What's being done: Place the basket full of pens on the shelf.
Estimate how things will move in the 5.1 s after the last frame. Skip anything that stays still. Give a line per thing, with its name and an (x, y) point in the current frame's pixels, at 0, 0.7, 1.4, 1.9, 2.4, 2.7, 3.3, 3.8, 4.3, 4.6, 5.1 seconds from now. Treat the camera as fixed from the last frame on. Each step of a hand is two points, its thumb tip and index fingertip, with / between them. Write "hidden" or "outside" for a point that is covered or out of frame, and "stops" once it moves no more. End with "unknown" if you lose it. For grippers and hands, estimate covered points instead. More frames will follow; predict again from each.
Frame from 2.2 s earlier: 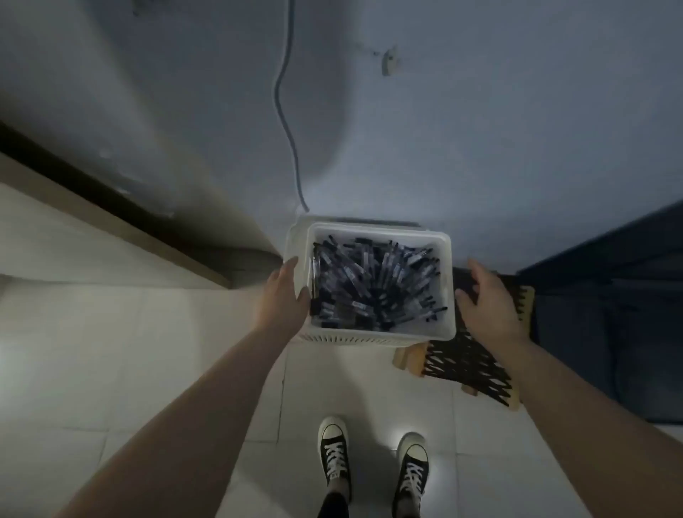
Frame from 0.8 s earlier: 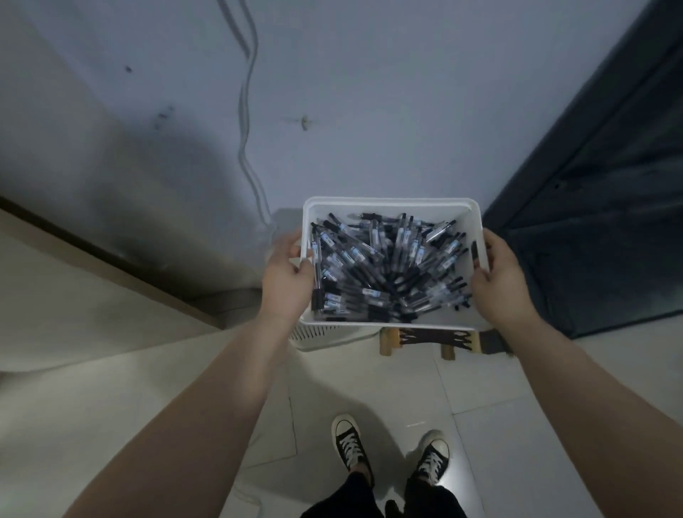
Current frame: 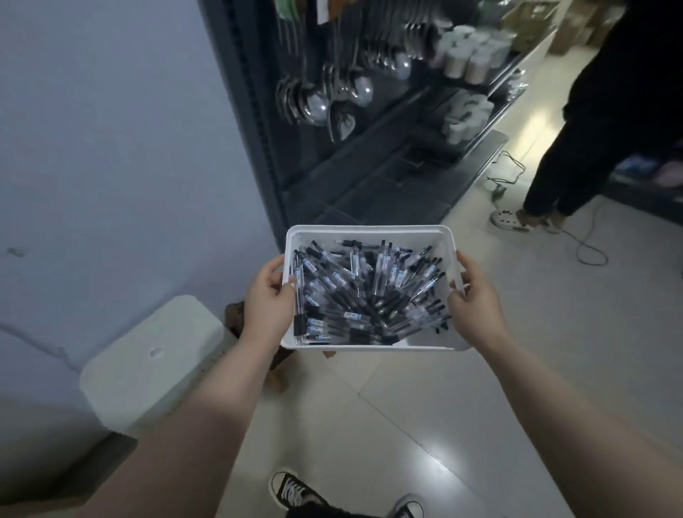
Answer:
white basket of pens: (372, 288) (628, 302) outside outside outside outside outside hidden hidden hidden hidden
left hand: (288, 280)/(289, 254) (563, 242)/(570, 223) outside outside outside outside outside unknown
right hand: (455, 290)/(453, 249) outside outside outside outside outside unknown

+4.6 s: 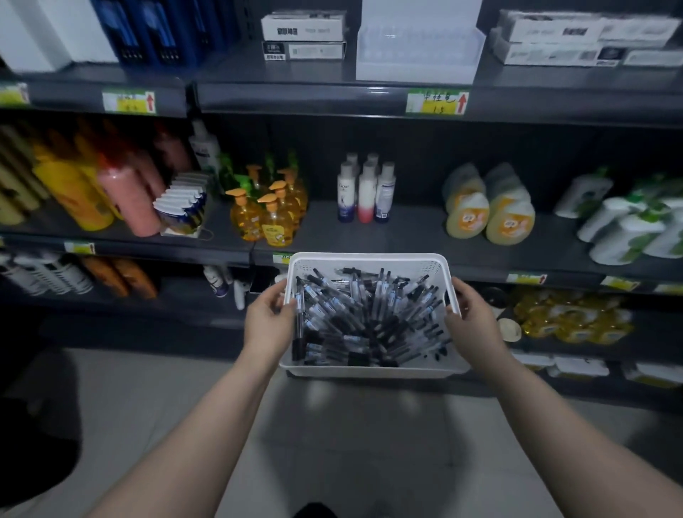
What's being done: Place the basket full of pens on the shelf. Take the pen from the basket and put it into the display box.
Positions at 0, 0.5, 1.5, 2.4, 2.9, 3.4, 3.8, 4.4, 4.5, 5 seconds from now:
white basket of pens: (372, 316) (377, 258) (390, 238) stops
black gel pen: hidden hidden hidden hidden hidden (358, 186) (375, 173) (366, 179) (357, 179) (299, 185)
black gel pen: hidden hidden hidden hidden hidden (410, 194) (407, 195) (398, 195) (391, 193) (367, 167)
black gel pen: hidden hidden hidden hidden hidden (406, 188) (399, 189) (389, 190) (382, 188) (363, 164)
black gel pen: hidden hidden hidden hidden hidden (371, 211) (391, 203) (386, 210) (378, 210) (319, 209)
left hand: (294, 301)/(290, 279) (316, 244)/(318, 232) (335, 227)/(336, 224) (365, 236)/(382, 223) (375, 212)/(382, 206) (368, 192)/(377, 189) (387, 184)/(396, 179) (379, 186)/(389, 184) (370, 185)/(381, 182) (313, 184)/(321, 185)
right hand: (447, 310)/(438, 276) (436, 253)/(433, 230) (437, 231)/(429, 217) (413, 242)/(401, 232) (415, 245)/(403, 238) (400, 191)/(400, 187) (395, 192)/(390, 187) (383, 189)/(381, 190) (376, 186)/(374, 189) (363, 159)/(364, 162)

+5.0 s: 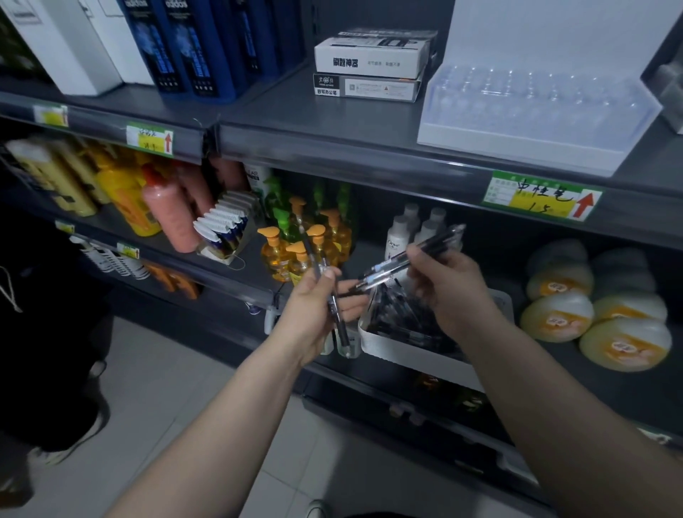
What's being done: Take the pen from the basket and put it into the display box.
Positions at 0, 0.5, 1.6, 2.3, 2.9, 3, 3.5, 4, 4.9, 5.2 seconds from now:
black gel pen: (315, 267) (335, 265) (312, 254) (263, 208) outside outside outside outside outside outside
black gel pen: (411, 262) (402, 271) (301, 278) (303, 215) (360, 53) (382, 28) outside (412, 10) (402, 23) (413, 25)
black gel pen: (406, 256) (392, 270) (295, 282) (300, 218) (355, 60) (375, 35) outside (400, 17) (393, 31) (399, 42)
black gel pen: (334, 304) (364, 281) (285, 287) (287, 223) (338, 62) (357, 37) outside (387, 20) (376, 30) (380, 42)
left hand: (334, 268)/(343, 272) (362, 252)/(372, 248) (292, 258)/(309, 252) (298, 191)/(308, 189) (369, 12)/(376, 10) outside outside outside outside outside/(436, 1)
right hand: (408, 250)/(407, 255) (388, 272)/(383, 262) (348, 251)/(347, 243) (323, 235)/(309, 231) (383, 78)/(373, 57) (396, 49)/(389, 33) outside (460, 37)/(459, 41) outside outside

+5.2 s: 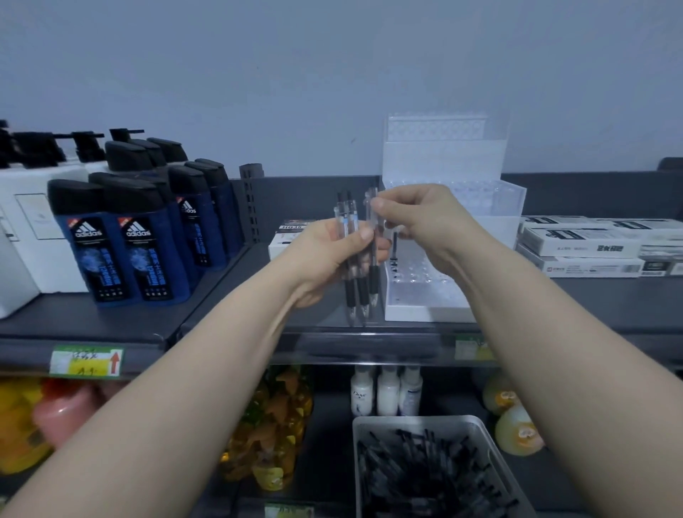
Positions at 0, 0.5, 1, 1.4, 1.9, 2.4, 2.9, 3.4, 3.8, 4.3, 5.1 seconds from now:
black gel pen: (374, 251) (411, 204) (402, 223) (395, 236) stops
black gel pen: (359, 256) (344, 240) (355, 244) (359, 254) (383, 238) (407, 217) (397, 241) (397, 263) (397, 280) stops
black gel pen: (347, 260) (335, 243) (345, 247) (349, 255) (360, 260) (339, 253) (345, 256) (387, 238) (417, 213) (397, 251) (397, 283)
left hand: (374, 230)/(383, 234) (355, 216)/(361, 216) (368, 221)/(374, 219) (374, 229)/(380, 227) (390, 235)/(400, 238) (363, 224)/(370, 222) (370, 231)/(376, 229) (391, 238)/(402, 240) (382, 264)/(375, 249) (391, 282)/(387, 266) (392, 442)/(384, 412)
right hand: (372, 205)/(369, 205) (413, 177)/(412, 171) (403, 205)/(406, 195) (395, 215)/(402, 206) (389, 203)/(388, 205) (408, 193)/(409, 184) (392, 225)/(399, 220) (393, 191)/(389, 191) (420, 186)/(414, 183) (390, 231)/(398, 225) (458, 437)/(457, 399)

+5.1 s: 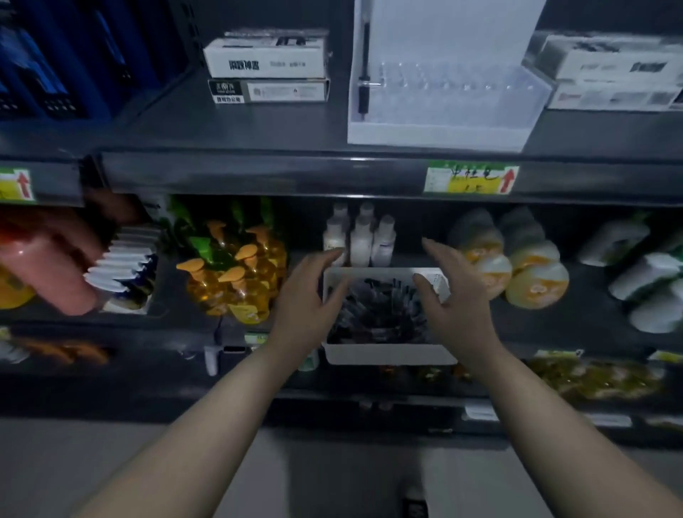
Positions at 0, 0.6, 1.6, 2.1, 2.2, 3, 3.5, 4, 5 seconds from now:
black gel pen: hidden hidden hidden (332, 299) (343, 303) (343, 320) (308, 333) (288, 315) (311, 287)
black gel pen: hidden hidden hidden hidden (412, 280) (367, 302) (327, 309) (333, 262) (310, 331)
pair of black gel pens: hidden hidden hidden hidden hidden (355, 283) (322, 299) (329, 273) (300, 337)
left hand: (350, 276)/(345, 251) (354, 314)/(369, 288) (357, 281)/(354, 283) (342, 279)/(347, 278) (350, 285)/(361, 283) (357, 297)/(371, 301) (338, 321)/(343, 328) (275, 276)/(303, 268) (319, 306)/(327, 309)
right hand: (416, 271)/(422, 239) (420, 303)/(407, 279) (406, 309)/(385, 301) (402, 288)/(401, 291) (404, 286)/(407, 290) (351, 288)/(359, 288) (321, 279)/(316, 276) (343, 259)/(349, 258) (322, 242)/(319, 243)

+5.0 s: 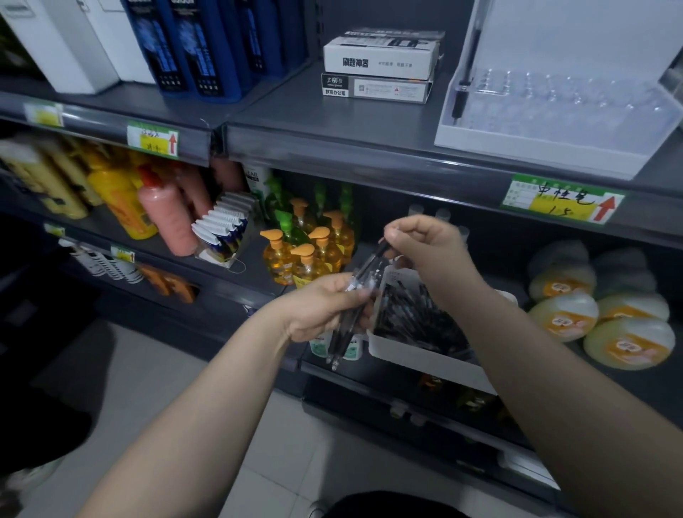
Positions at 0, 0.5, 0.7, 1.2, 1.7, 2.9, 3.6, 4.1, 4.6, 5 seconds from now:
black gel pen: (368, 272) (382, 254) (380, 253) (372, 267) (419, 167) (502, 22) outside stops
black gel pen: (357, 312) (342, 263) (357, 264) (359, 260) (392, 138) (435, 33) (443, 64) outside (519, 3) (502, 30)
pair of black gel pens: (348, 315) (331, 268) (344, 265) (345, 265) (370, 143) (411, 44) (414, 74) (410, 67) (402, 64) (403, 64)
left hand: (372, 293)/(378, 296) (344, 252)/(358, 253) (347, 237)/(362, 232) (362, 235)/(374, 229) (402, 118)/(417, 109) outside (468, 24)/(481, 38) (456, 5)/(467, 11) (436, 9)/(448, 11) (440, 10)/(450, 11)
right hand: (388, 234)/(385, 234) (423, 259)/(424, 261) (409, 282)/(409, 282) (377, 276)/(369, 268) (418, 181)/(424, 170) (498, 38)/(504, 31) outside outside outside outside

